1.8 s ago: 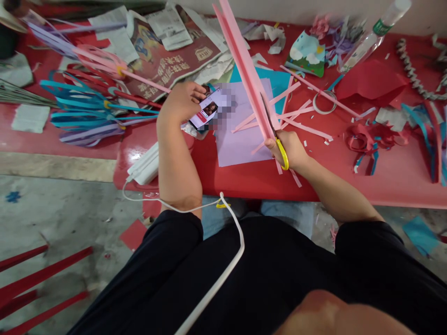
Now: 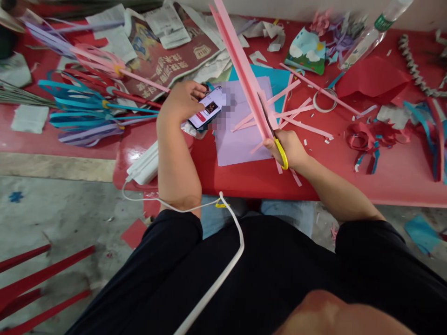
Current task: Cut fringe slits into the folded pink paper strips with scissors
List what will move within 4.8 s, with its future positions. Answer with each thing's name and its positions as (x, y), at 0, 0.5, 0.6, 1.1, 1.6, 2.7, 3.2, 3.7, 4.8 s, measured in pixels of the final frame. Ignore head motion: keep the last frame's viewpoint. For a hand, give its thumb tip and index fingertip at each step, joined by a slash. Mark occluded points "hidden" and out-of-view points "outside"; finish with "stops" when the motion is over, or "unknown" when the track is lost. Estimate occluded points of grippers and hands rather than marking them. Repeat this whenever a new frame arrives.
folded pink paper sheet: (243, 70) (243, 70) (243, 70) (241, 73) (249, 81) (248, 78) (260, 89) (260, 89) (257, 106)
left hand: (205, 108)/(206, 91) (202, 78)/(198, 76) (208, 67)/(209, 74) (257, 100)/(254, 100) (262, 108)/(259, 105) (264, 112)/(262, 107) (271, 124)/(269, 113) (274, 125)/(269, 117) (263, 111)/(259, 111)
right hand: (261, 141)/(273, 145) (261, 141)/(271, 145) (261, 141)/(272, 145) (261, 145)/(270, 148) (269, 142)/(267, 155) (270, 140)/(273, 151) (271, 137)/(279, 144) (269, 136)/(280, 144) (270, 147)/(258, 143)

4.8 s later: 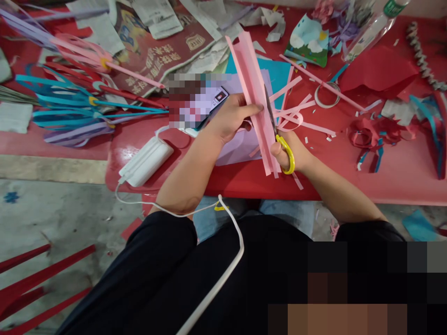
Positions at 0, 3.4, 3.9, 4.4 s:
folded pink paper sheet: (256, 102) (265, 118) (267, 123) (266, 127)
left hand: (262, 108)/(258, 108) (268, 122)/(266, 123) (270, 125)/(267, 124) (270, 130)/(269, 126)
right hand: (270, 147)/(257, 142) (272, 133)/(263, 137) (274, 138)/(260, 133) (277, 136)/(268, 142)

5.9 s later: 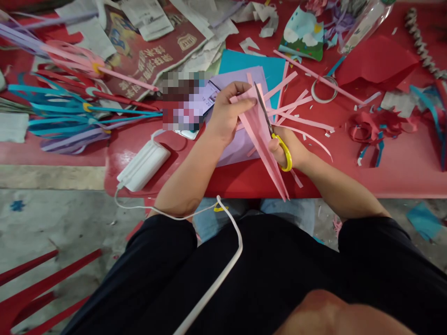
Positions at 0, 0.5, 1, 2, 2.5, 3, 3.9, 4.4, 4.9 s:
yellow-handled scissors: hidden hidden (274, 132) (281, 124) (301, 111) (306, 99) (300, 109) (308, 100) (309, 99)
folded pink paper sheet: (261, 133) (261, 136) (262, 138) (265, 139) (272, 120) (267, 105) (260, 76) (273, 74) (271, 73)
left hand: (257, 99)/(251, 94) (258, 94)/(244, 100) (261, 99)/(247, 103) (258, 99)/(253, 95) (275, 136)/(274, 132) unknown

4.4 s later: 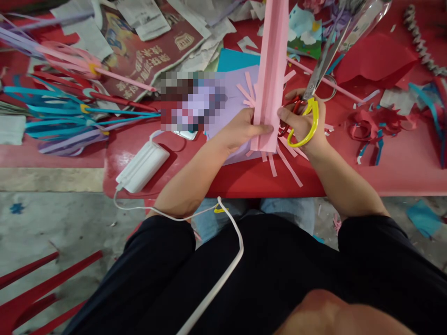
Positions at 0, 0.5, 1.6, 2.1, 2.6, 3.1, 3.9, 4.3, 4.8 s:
yellow-handled scissors: (307, 99) (308, 97) (290, 106) (289, 106) (286, 108) stops
folded pink paper sheet: (271, 73) (269, 72) (171, 26) (178, 32) (184, 37) (191, 40) (190, 44) (188, 44) (176, 42)
left hand: (276, 127)/(274, 116) (275, 129)/(273, 122) (205, 66)/(192, 66) unknown
right hand: (273, 107)/(286, 100) (276, 103)/(286, 100) (270, 105)/(278, 115) (269, 105)/(279, 115) (266, 111)/(275, 117) stops

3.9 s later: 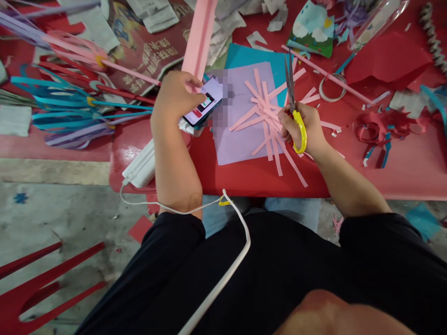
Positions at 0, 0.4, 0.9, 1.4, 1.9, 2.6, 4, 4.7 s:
folded pink paper sheet: (200, 37) (197, 38) (185, 36) (185, 50) (194, 52) (195, 52) (201, 42) (191, 5)
left hand: (201, 100)/(203, 88) (199, 103)/(203, 88) (189, 92)/(191, 87) (188, 101)/(189, 94) (190, 103)/(191, 98) (193, 103)/(191, 99) (203, 102)/(198, 95) (229, 77)/(192, 16)
right hand: (274, 111)/(281, 119) (272, 111)/(281, 119) (273, 111)/(282, 119) (267, 118)/(278, 122) (267, 118)/(279, 121) (268, 118)/(279, 121) (266, 119)/(278, 122) (270, 120)/(281, 111)

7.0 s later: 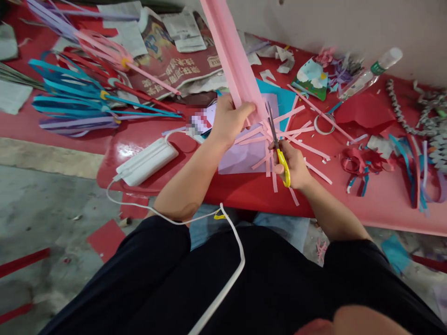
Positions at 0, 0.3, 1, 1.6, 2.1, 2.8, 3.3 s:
folded pink paper sheet: (234, 56) (240, 58) (255, 63) (254, 62) (256, 63) (273, 73) (272, 74)
right hand: (277, 171)/(270, 152) (269, 164)/(267, 155) (271, 158)/(267, 155) (269, 157)/(267, 157) (268, 164)/(265, 157) (278, 160)/(269, 154) (276, 158)/(271, 156)

